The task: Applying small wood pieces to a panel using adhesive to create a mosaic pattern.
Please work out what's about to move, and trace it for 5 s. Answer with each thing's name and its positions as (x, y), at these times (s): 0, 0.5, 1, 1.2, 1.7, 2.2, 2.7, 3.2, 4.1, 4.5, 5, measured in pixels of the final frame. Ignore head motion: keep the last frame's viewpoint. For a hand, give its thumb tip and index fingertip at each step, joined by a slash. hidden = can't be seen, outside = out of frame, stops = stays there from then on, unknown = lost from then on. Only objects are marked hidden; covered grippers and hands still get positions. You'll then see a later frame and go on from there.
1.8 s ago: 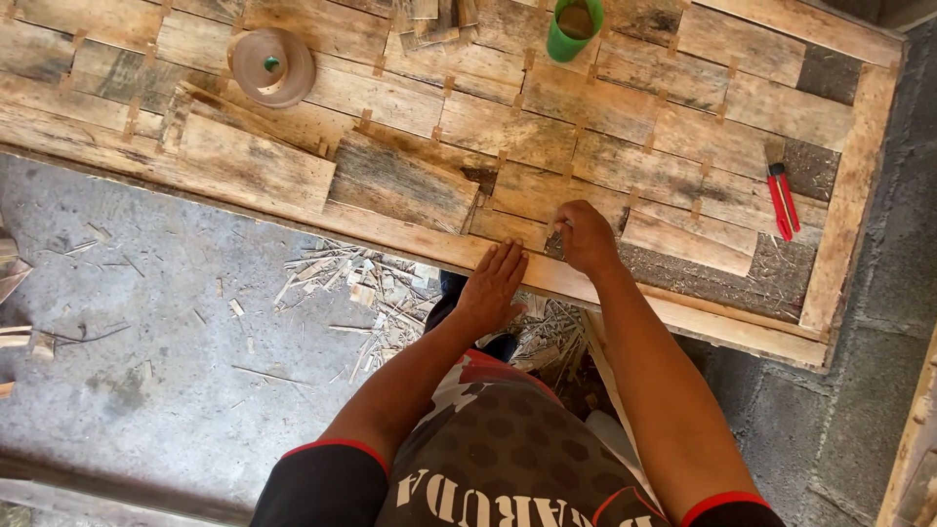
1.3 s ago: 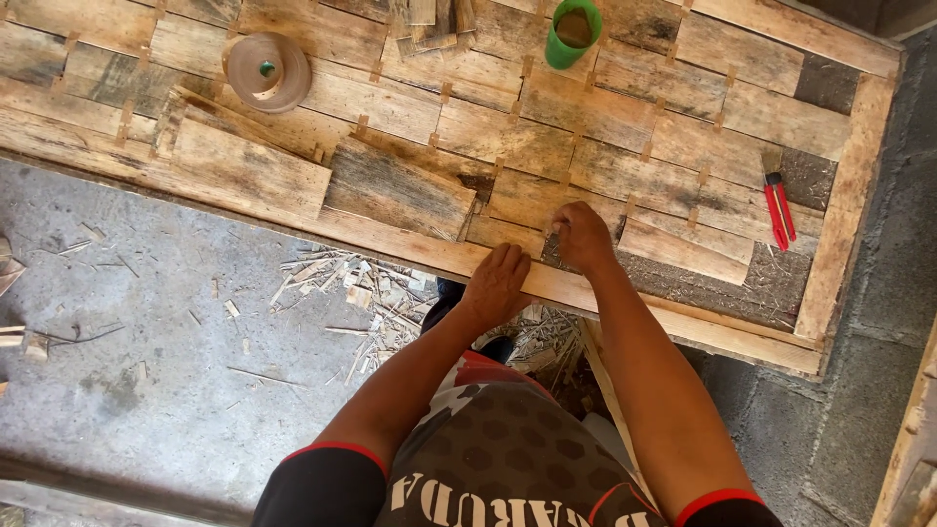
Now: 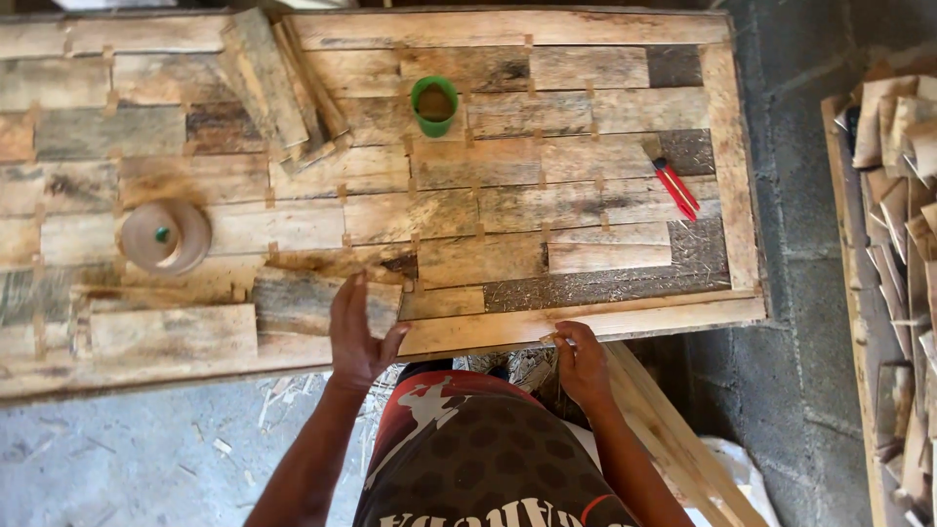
narrow grey-streaked wood strip: (271, 79) (271, 79) (271, 79) (271, 79) (271, 79) (271, 79) (271, 79) (271, 79) (273, 62) (280, 54) (272, 53)
small piece of brown tape: (549, 338) (581, 308) (629, 242) (632, 223) (627, 212) (642, 226) hidden hidden (611, 341) stops
left hand: (417, 324)/(369, 274) (396, 312)/(349, 239) (378, 248)/(348, 215) (380, 257)/(348, 229) (513, 243)/(467, 217) (434, 329)/(394, 312) (370, 348)/(364, 344) (358, 303)/(347, 296) (304, 139)/(290, 129) (316, 113)/(283, 120) (277, 105)/(270, 110)
right hand: (560, 338)/(560, 328) (588, 304)/(587, 299) (635, 238)/(635, 234) (635, 219)/(636, 217) (628, 210)/(627, 204) (647, 218)/(646, 218) (547, 261)/(553, 229) (449, 324)/(453, 263) (573, 386)/(612, 350) stops

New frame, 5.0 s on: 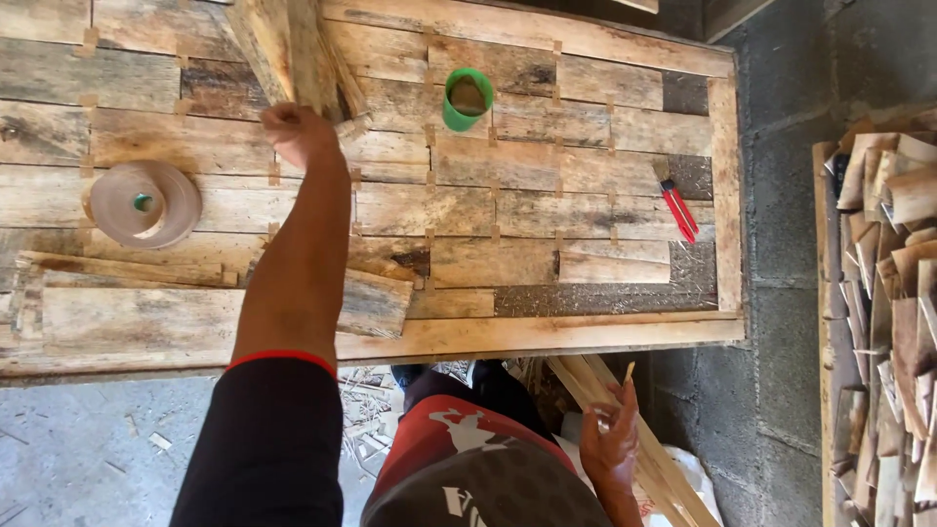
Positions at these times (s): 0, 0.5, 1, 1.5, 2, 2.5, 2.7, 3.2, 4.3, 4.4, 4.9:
narrow grey-streaked wood strip: (307, 51) (464, 246) (544, 340) (570, 344) (577, 341) (587, 338) (585, 336) (586, 327) (312, 214) (276, 175) (241, 103)
small piece of brown tape: (630, 372) (653, 300) (630, 299) (649, 312) (644, 312) (640, 306) (642, 306) (658, 308) (642, 308) (642, 311) (641, 326)
left hand: (307, 106)/(299, 111) (375, 259)/(372, 254) (467, 333)/(462, 319) (487, 333)/(481, 324) (499, 346)/(490, 327) (509, 367)/(513, 345) (516, 371)/(516, 347) (530, 371)/(521, 350) (301, 227)/(293, 216) (266, 192)/(260, 183) (275, 113)/(246, 117)
right hand: (590, 411)/(629, 379) (609, 339)/(651, 304) (608, 325)/(627, 300) (625, 340)/(647, 319) (624, 330)/(645, 315) (623, 320)/(642, 305) (623, 321)/(641, 307) (640, 327)/(657, 310) (624, 341)/(640, 313) (624, 342)/(640, 316) (620, 353)/(643, 334)

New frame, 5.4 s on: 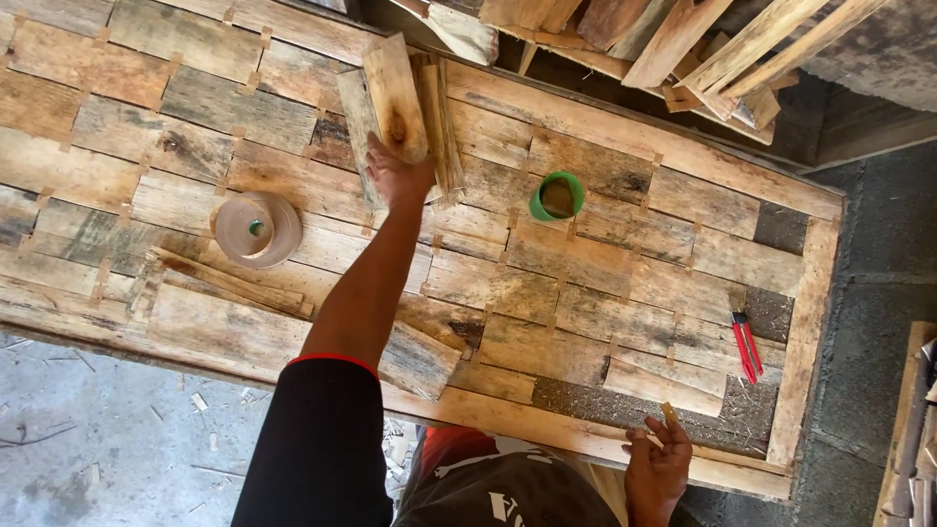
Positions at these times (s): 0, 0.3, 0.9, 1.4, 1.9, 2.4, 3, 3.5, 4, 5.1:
pale tan wood strip: hidden hidden (379, 102) (371, 110) (404, 114) (498, 241) (594, 372) (603, 399) (599, 399) (597, 390)
wood piece with a dark knot: (395, 102) (352, 91) (346, 124) (346, 124) (346, 124) (346, 124) (346, 124) hidden hidden hidden
small piece of brown tape: (668, 411) (667, 410) (666, 411) (668, 405) (666, 397) (619, 335) (680, 392) (680, 393) (676, 388) (675, 383)
left hand: (432, 156)/(367, 128) (397, 152)/(335, 135) (402, 166)/(390, 158) (375, 175)/(371, 165) (390, 190)/(388, 177) (517, 317)/(508, 309) (540, 414)/(540, 409) (525, 421)/(529, 402) (525, 426)/(534, 400) (524, 416)/(524, 405)
right hand: (638, 433)/(667, 420) (640, 432)/(666, 419) (640, 433)/(667, 420) (642, 428)/(667, 414) (642, 422)/(665, 407) (597, 367)/(616, 339) (656, 409)/(676, 396) (659, 410)/(680, 396) (654, 404)/(675, 390) (654, 399)/(675, 385)

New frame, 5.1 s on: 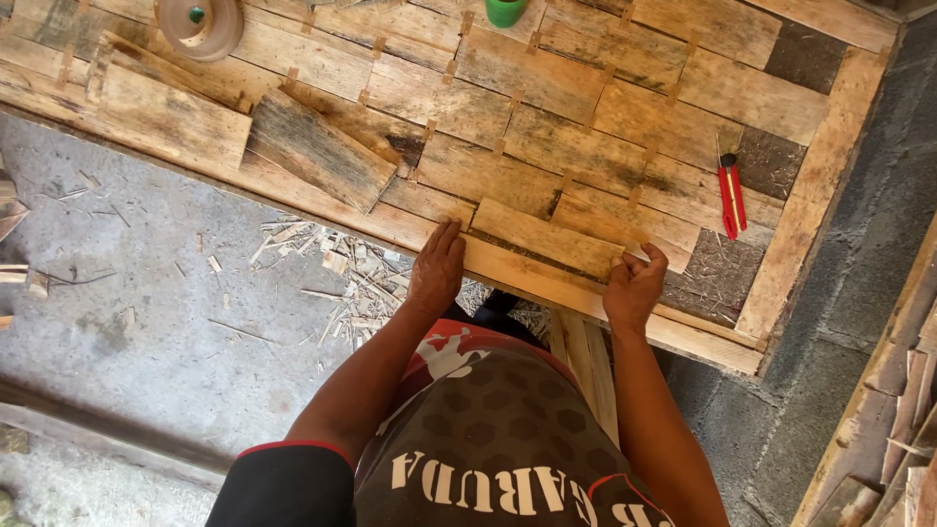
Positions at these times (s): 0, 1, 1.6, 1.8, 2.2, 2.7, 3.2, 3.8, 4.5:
small piece of brown tape: (643, 242) (643, 247) (641, 247) (641, 248) (640, 248) (633, 249) (645, 260) (632, 254) (495, 212)
left hand: (459, 254)/(460, 243) (459, 258)/(467, 234) (461, 256)/(470, 231) (462, 257)/(471, 231) (471, 259)/(473, 229) (476, 254)/(475, 230) (475, 256)/(474, 231) (474, 257)/(473, 233) (480, 244)/(472, 233)
right hand: (617, 259)/(644, 245) (612, 263)/(644, 250) (607, 264)/(641, 249) (606, 263)/(641, 250) (603, 263)/(640, 249) (600, 268)/(635, 250) (621, 273)/(646, 259) (625, 260)/(639, 250) (491, 212)/(498, 208)

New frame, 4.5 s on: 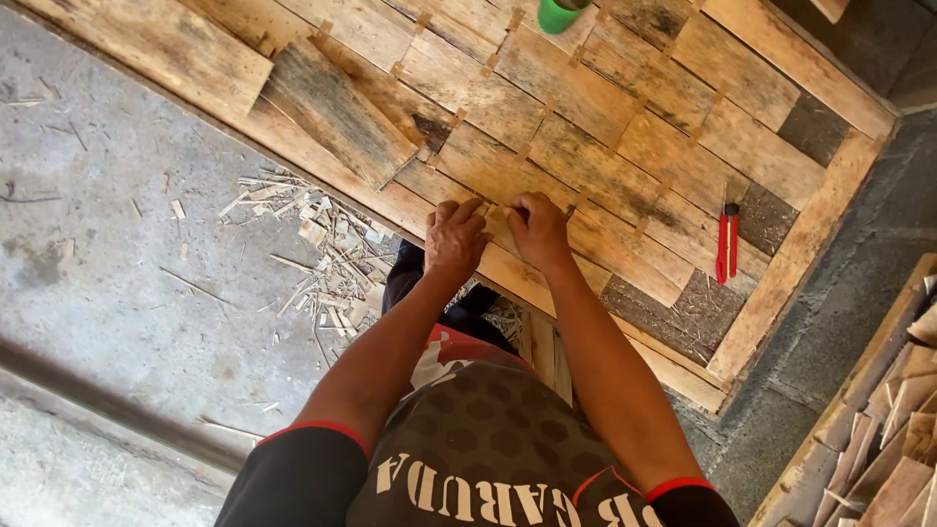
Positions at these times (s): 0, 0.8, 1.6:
left hand: (489, 239)/(484, 227) (490, 239)/(490, 201) (490, 235)/(489, 198)
right hand: (506, 210)/(513, 208) (500, 197)/(505, 196) (495, 190)/(515, 189)

